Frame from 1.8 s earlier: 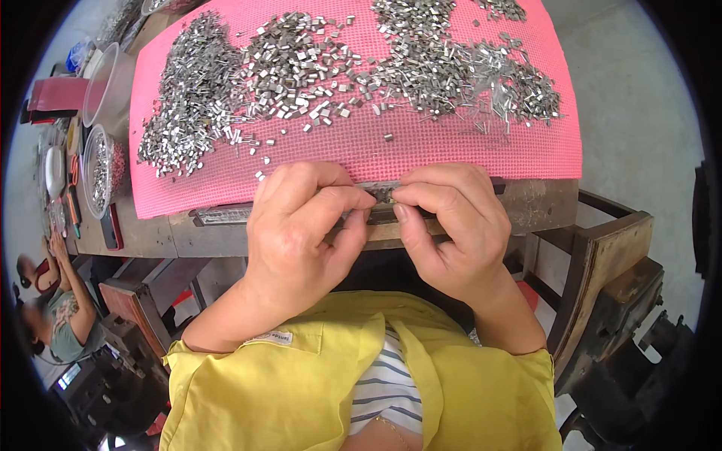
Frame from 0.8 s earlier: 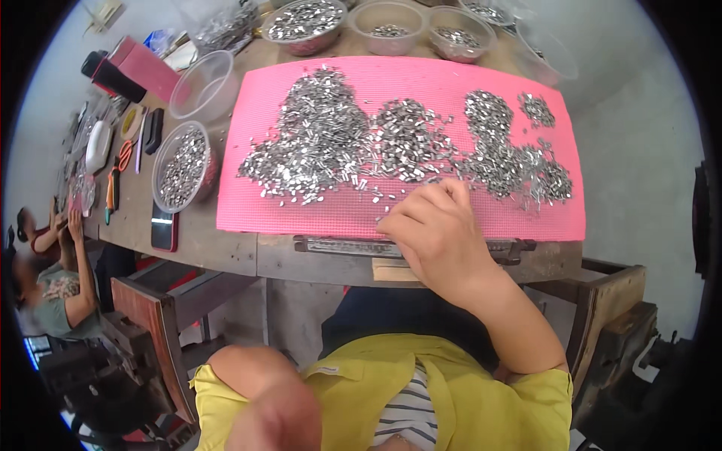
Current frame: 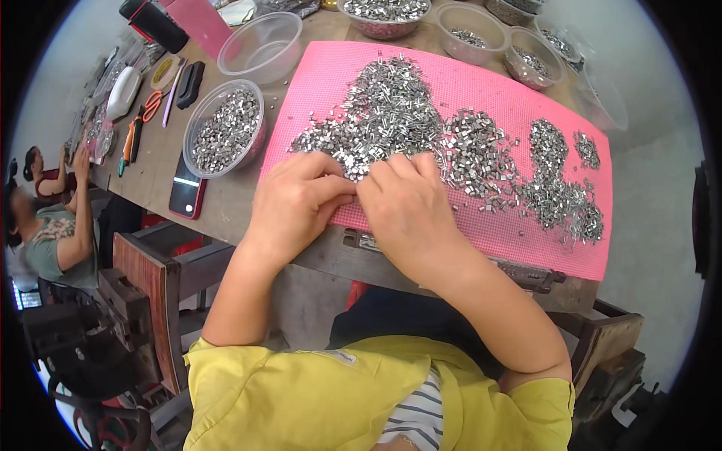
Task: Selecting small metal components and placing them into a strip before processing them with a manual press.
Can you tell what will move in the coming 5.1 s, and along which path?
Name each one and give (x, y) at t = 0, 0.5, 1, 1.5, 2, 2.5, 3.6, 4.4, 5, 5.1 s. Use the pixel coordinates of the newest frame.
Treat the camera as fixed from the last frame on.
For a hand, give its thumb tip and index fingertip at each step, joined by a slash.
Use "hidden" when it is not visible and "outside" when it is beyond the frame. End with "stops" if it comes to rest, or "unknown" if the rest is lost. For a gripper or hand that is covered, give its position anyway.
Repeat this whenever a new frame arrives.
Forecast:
left hand: (339, 195)/(347, 186) (359, 218)/(352, 205) (319, 214)/(316, 204) (335, 204)/(337, 193) (340, 209)/(346, 203) (341, 210)/(340, 203) (316, 210)/(315, 206) (476, 263)/(480, 255) (486, 275)/(495, 266) (486, 276)/(498, 268)
right hand: (365, 201)/(371, 200) (387, 222)/(387, 215) (379, 223)/(378, 219) (390, 223)/(391, 218) (541, 273)/(545, 269) (539, 289)/(544, 282) (521, 284)/(526, 276) (531, 275)/(539, 268) stops

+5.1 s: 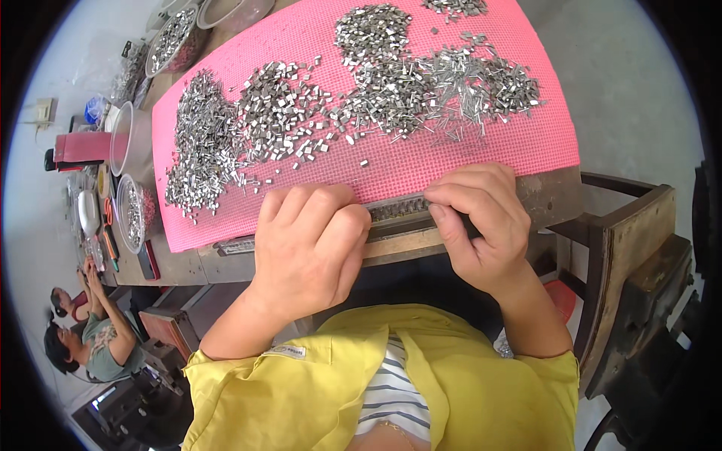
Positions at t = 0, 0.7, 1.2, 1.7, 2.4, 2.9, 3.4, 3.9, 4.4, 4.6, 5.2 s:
left hand: (359, 234)/(360, 221) (365, 221)/(369, 215) (347, 222)/(336, 187) (331, 246)/(321, 225) (339, 253)/(342, 240) (346, 251)/(337, 239) (341, 251)/(333, 243) (283, 172)/(280, 162) (280, 170)/(279, 163) (279, 163)/(274, 162) (281, 173)/(276, 162)
right hand: (434, 203)/(433, 195) (433, 207)/(434, 195) (428, 209)/(431, 197) (429, 228)/(426, 196) (443, 228)/(435, 195) (395, 202)/(365, 162) (372, 207)/(332, 168) (410, 219)/(376, 193) (423, 215)/(399, 191) stops

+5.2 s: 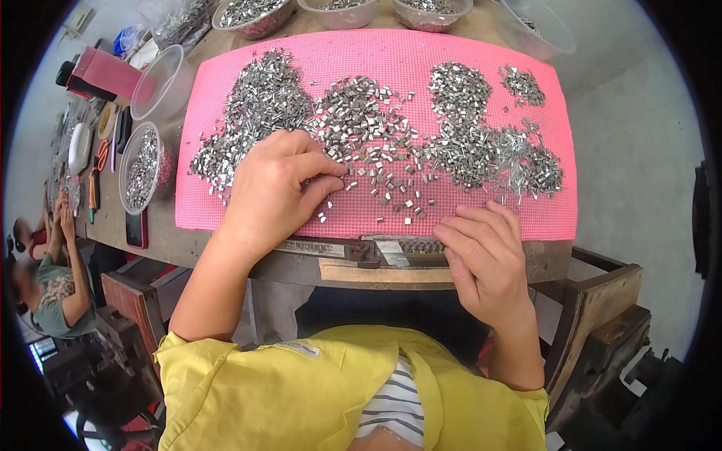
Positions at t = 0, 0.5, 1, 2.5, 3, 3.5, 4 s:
left hand: (331, 183)/(332, 171) (339, 179)/(337, 171) (344, 201)/(339, 196) (348, 219)/(354, 215) (383, 249)/(397, 241) stops
right hand: (450, 252)/(440, 230) (450, 250)/(439, 226) (438, 211)/(446, 207) (448, 219)/(449, 215) (434, 254)/(433, 244) (425, 262)/(428, 238) (433, 243)/(429, 228)

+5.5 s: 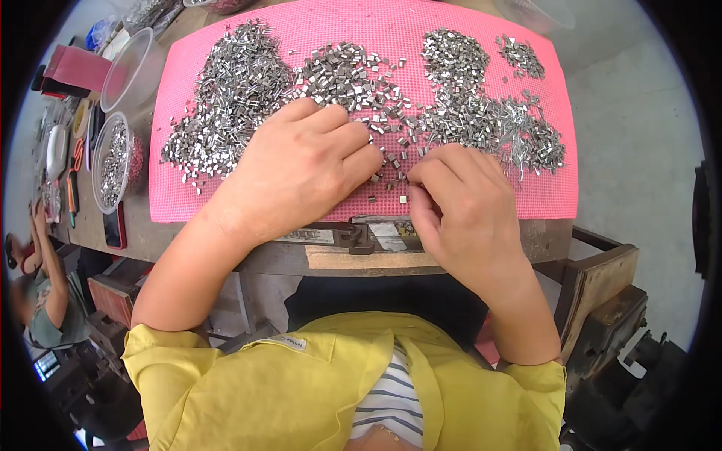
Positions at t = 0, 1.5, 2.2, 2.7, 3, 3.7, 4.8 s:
left hand: (345, 171)/(356, 163) (335, 205)/(343, 192) (393, 238)/(406, 230) (405, 233)/(422, 224) (428, 324)/(460, 314) (424, 271)/(452, 258) (357, 187)/(358, 179)
right hand: (425, 189)/(420, 180) (416, 184)/(413, 171) (457, 226)/(458, 220) (448, 244)/(452, 220) (459, 242)/(457, 220) (448, 201)/(445, 188) (407, 169)/(407, 158)

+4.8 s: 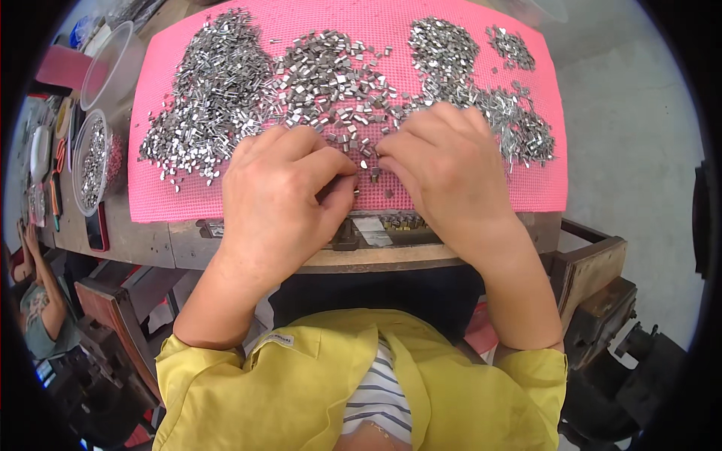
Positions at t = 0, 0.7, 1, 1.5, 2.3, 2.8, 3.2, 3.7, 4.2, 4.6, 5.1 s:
long dark hinged metal jig: (355, 231) (355, 231) (355, 231) (355, 231) (355, 231) (343, 227) (392, 239) (418, 221) (427, 220) (427, 224) (359, 237)
left hand: (339, 179)/(340, 172) (418, 227)/(435, 221) (417, 230)/(435, 219) (400, 234)/(411, 224) (307, 249)/(310, 230) (232, 234)/(219, 210) (357, 333)/(366, 395) (409, 236)/(442, 177) (406, 236)/(434, 209) (411, 254)/(425, 231) (318, 323)/(282, 326)
right hand: (391, 160)/(391, 149) (463, 226)/(461, 213) (452, 241)/(458, 218) (466, 239)/(466, 220) (420, 237)/(418, 226) (411, 230)/(411, 228) (485, 228)/(493, 213) (458, 249)/(490, 205) (467, 234)/(482, 210) (478, 224)/(488, 209) (453, 236)/(461, 225)

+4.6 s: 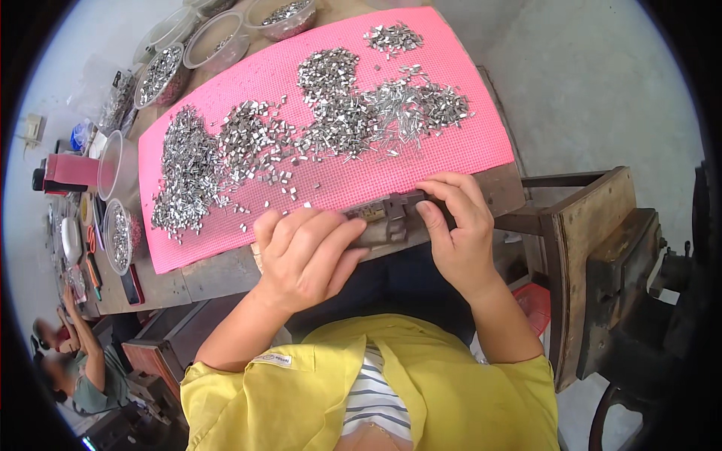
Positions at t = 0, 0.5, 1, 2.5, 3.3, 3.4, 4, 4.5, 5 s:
long dark hinged metal jig: (363, 219) (281, 241) (253, 245) (253, 236) (356, 221) (356, 221) (340, 229) stops
left hand: (358, 248)/(353, 224) (278, 314)/(243, 313) (288, 320)/(246, 313) (294, 317)/(267, 308) (343, 234)/(347, 213) (343, 237)/(349, 215) (316, 213)/(322, 189) (307, 164)/(317, 160) (314, 166)/(319, 159)
right hand: (421, 205)/(424, 187) (387, 221)/(379, 208) (301, 272)/(286, 260) (368, 217)/(348, 201) (421, 248)/(409, 210) (418, 249)/(409, 219) (450, 174)/(450, 162) (462, 132)/(466, 131) (410, 191)/(414, 183)

